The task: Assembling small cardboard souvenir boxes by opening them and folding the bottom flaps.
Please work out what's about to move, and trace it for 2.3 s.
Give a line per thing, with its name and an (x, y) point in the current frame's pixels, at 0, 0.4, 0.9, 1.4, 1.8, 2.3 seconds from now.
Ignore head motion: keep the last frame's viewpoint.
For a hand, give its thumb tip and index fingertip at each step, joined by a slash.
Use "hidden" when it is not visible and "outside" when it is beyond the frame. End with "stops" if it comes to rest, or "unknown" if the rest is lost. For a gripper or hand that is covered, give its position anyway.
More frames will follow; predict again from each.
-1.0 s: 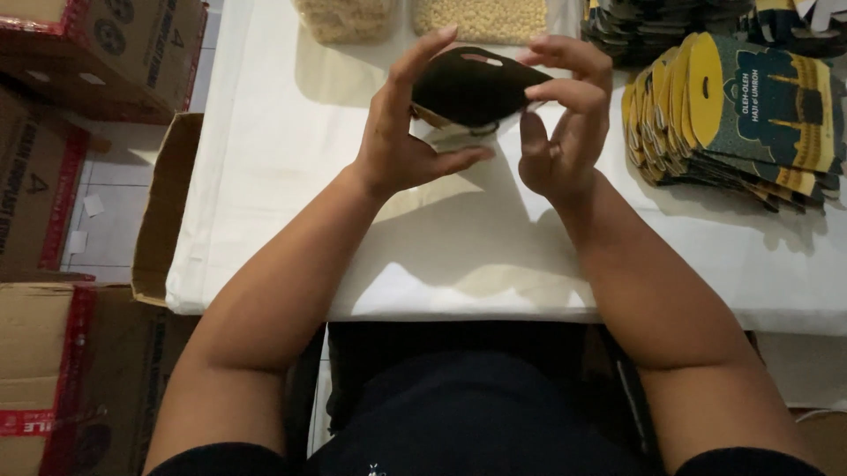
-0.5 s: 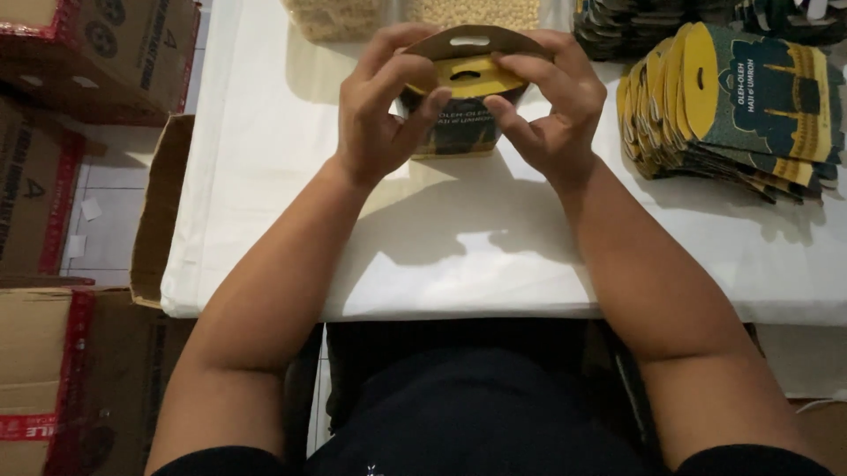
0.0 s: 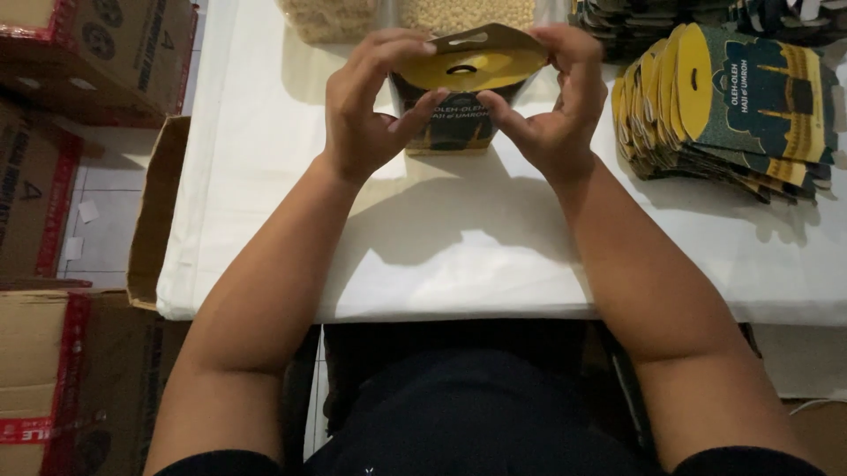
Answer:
green and yellow cardboard souvenir box: (459, 93) (457, 100) (461, 104) (463, 90) (459, 74) (409, 84)
left hand: (442, 88)/(423, 53) (443, 86)/(428, 85) (449, 87)/(434, 87) (435, 69)/(434, 56) (439, 95)/(403, 0) (396, 139)/(368, 67)
right hand: (486, 96)/(535, 32) (486, 89)/(508, 77) (516, 66)/(503, 61) (502, 73)/(515, 38) (484, 68)/outside (450, 132)/(460, 55)

